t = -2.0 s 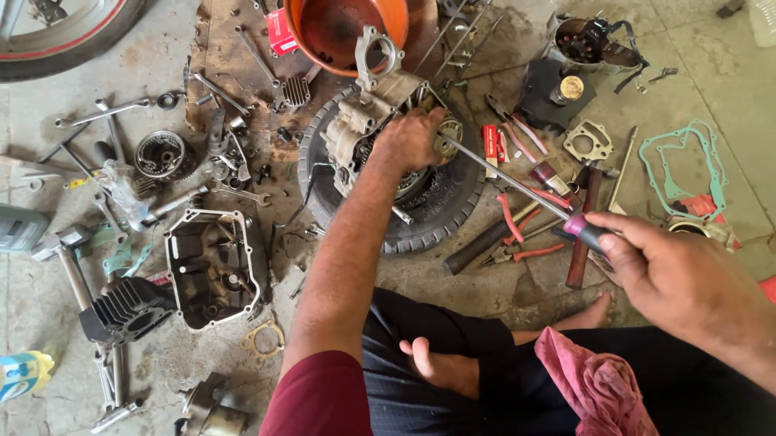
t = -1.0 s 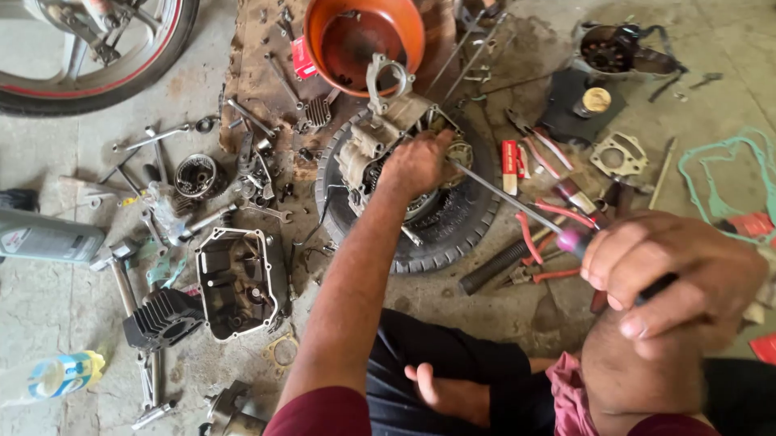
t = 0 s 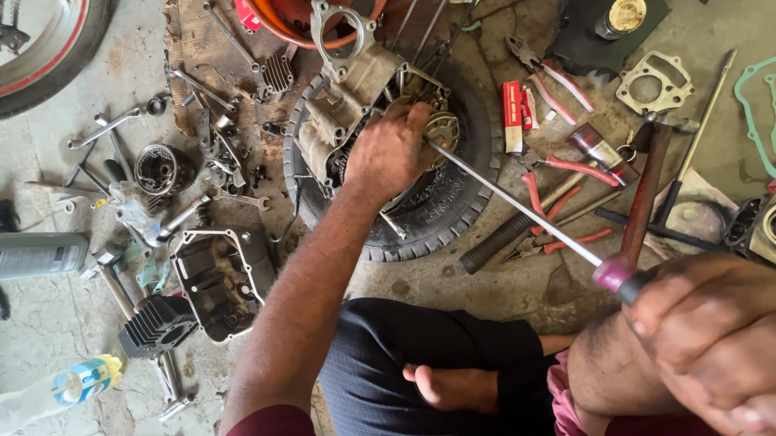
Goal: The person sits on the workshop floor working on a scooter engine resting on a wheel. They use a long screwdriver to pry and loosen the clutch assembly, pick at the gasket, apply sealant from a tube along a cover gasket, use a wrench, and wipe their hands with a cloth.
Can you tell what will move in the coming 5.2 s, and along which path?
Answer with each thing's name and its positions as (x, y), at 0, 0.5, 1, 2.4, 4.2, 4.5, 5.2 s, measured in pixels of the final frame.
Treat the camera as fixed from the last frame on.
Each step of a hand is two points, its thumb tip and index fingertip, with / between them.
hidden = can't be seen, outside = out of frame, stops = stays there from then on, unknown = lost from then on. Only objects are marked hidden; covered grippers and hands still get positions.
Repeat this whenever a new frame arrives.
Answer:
long screwdriver with purple and black handle: (582, 251) (586, 281) (619, 217) (587, 240) hidden (577, 271) (605, 222)
left hand: (425, 151)/(422, 116) (437, 140)/(425, 110) (447, 146)/(432, 105) (455, 130)/(435, 102) (437, 150)/(434, 121) (436, 148)/(434, 117) (437, 146)/(439, 107)
right hand: (748, 415)/(711, 383) (673, 368)/(666, 330) (697, 285)/(717, 230) (648, 317)/(654, 278) unknown

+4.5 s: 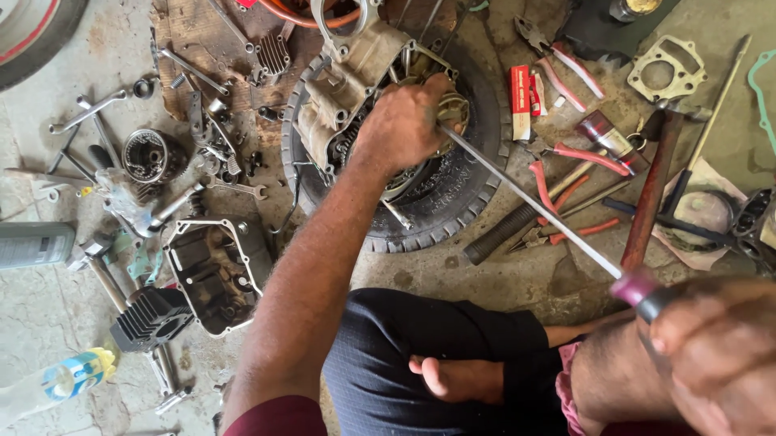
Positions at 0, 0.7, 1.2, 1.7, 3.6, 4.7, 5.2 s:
long screwdriver with purple and black handle: (594, 254) (626, 203) (611, 202) (607, 213) (592, 225) (633, 201) (632, 200)
left hand: (444, 128)/(442, 94) (446, 125)/(447, 84) (446, 107)/(449, 89) (453, 110)/(453, 90) (447, 121)/(436, 104) (437, 110)/(438, 87) (438, 117)/(435, 77)
right hand: outside/(775, 390) outside outside/(768, 315) (772, 356)/(752, 336) (691, 305)/(688, 320) outside/(768, 308) outside/(763, 306)

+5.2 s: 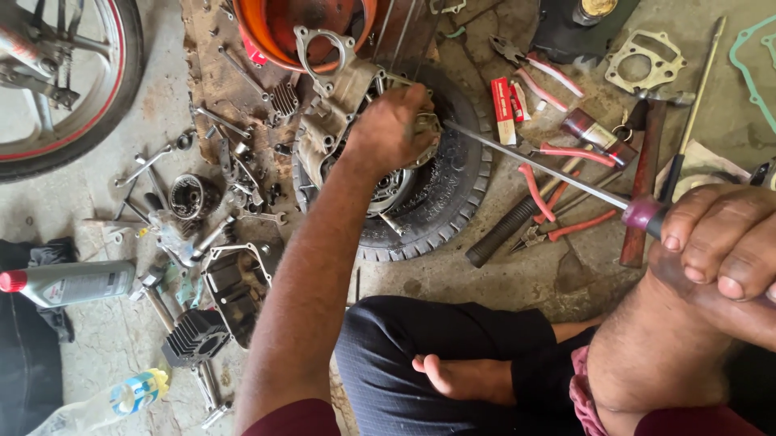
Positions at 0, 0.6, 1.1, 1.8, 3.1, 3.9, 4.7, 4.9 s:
long screwdriver with purple and black handle: (609, 197) (587, 199) (584, 195) (546, 219) (636, 202) (589, 184) (556, 211) (547, 202)
left hand: (427, 139)/(420, 104) (437, 134)/(426, 110) (447, 124)/(431, 117) (438, 139)/(430, 112) (421, 119)/(429, 91) (430, 122)/(422, 101) (441, 119)/(427, 102) (439, 123)/(429, 99)
right hand: outside/(752, 292) outside/(742, 294) outside/(737, 288) (704, 386)/(671, 348) outside/(766, 267) (774, 278)/(724, 265) (671, 340)/(668, 324) (666, 344)/(668, 320)

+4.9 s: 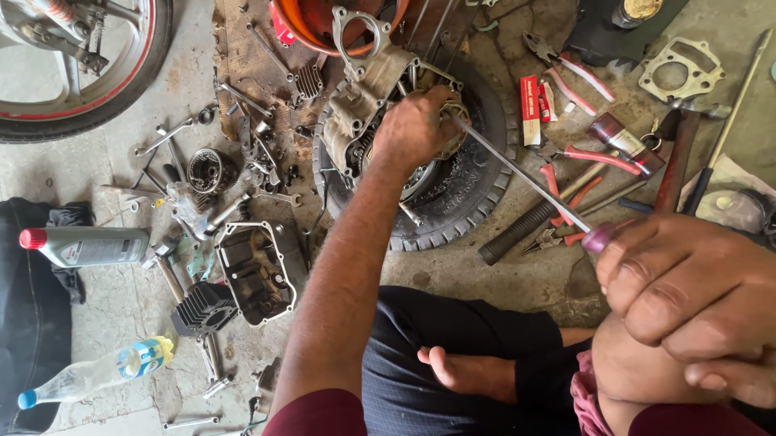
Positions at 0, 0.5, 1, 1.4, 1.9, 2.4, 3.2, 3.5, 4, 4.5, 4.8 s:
long screwdriver with purple and black handle: (577, 220) (584, 209) (672, 267) (689, 239) (606, 210) (567, 193) (564, 207) (563, 214) stops
pink cloth: (584, 394) (584, 394) (584, 394) (584, 394) (584, 394) (638, 402) (562, 276) (527, 294) (578, 262) (510, 297) (517, 340)
left hand: (457, 128)/(449, 103) (459, 128)/(441, 109) (448, 118)/(432, 87) (380, 212)/(354, 185) (335, 333)/(305, 319) outside/(642, 427) (570, 354)/(539, 262) (565, 414)/(523, 288) outside/(613, 321) (554, 405)/(527, 285) (493, 406)/(489, 284)
right hand: (684, 370)/(687, 346) (763, 377)/(706, 333) outside/(751, 287) outside (680, 115)/(678, 124) (602, 155)/(620, 128) (584, 297)/(576, 250) (598, 370)/(572, 298) (613, 326)/(579, 273) (534, 318)/(515, 270) (499, 342)/(485, 299)

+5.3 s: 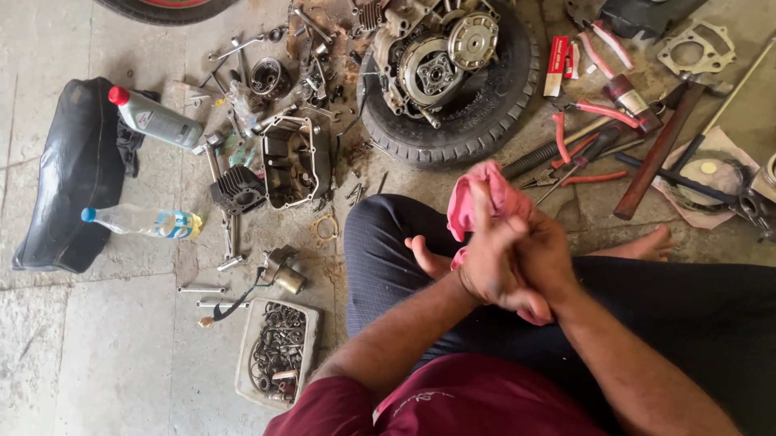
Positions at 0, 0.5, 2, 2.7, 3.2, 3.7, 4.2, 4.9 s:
pink cloth: (483, 212) (515, 201) (510, 279) (563, 277) (551, 280) (549, 263) stops
small metal bolts: hidden hidden hidden hidden hidden hidden (522, 222) (543, 232)
left hand: (540, 309)/(512, 209) (524, 249)/(509, 193) (516, 251)/(499, 191) (352, 110)/(357, 113) (355, 122)/(358, 123) (389, 166)/(396, 162) (518, 215)/(518, 216) (537, 218)/(539, 200)
right hand: (509, 225)/(498, 213) (549, 181)/(519, 176) (516, 247)/(521, 238) (552, 267)/(572, 245) (539, 266)/(560, 249) (497, 219)/(508, 190) (524, 228)/(523, 214) (551, 211)/(538, 210)

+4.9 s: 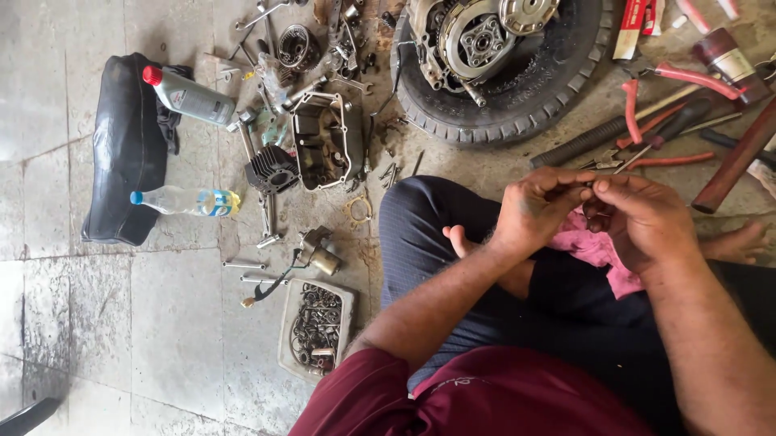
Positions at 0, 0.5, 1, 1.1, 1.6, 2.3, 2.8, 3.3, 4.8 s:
left hand: (586, 193)/(589, 174) (514, 140)/(520, 136) (427, 50)/(423, 43) (423, 49)/(418, 44) (431, 44)/(424, 38) (435, 46)/(427, 30) (326, 150)/(322, 146) (297, 130)/(293, 124) (299, 132)/(292, 136)
right hand: (603, 185)/(588, 183) (606, 180)/(587, 178) (595, 185)/(580, 182) (595, 186)/(580, 182) (592, 186)/(578, 181) (594, 188)/(581, 183) (592, 199)/(580, 193) (603, 211)/(595, 203) (596, 217)/(589, 209)

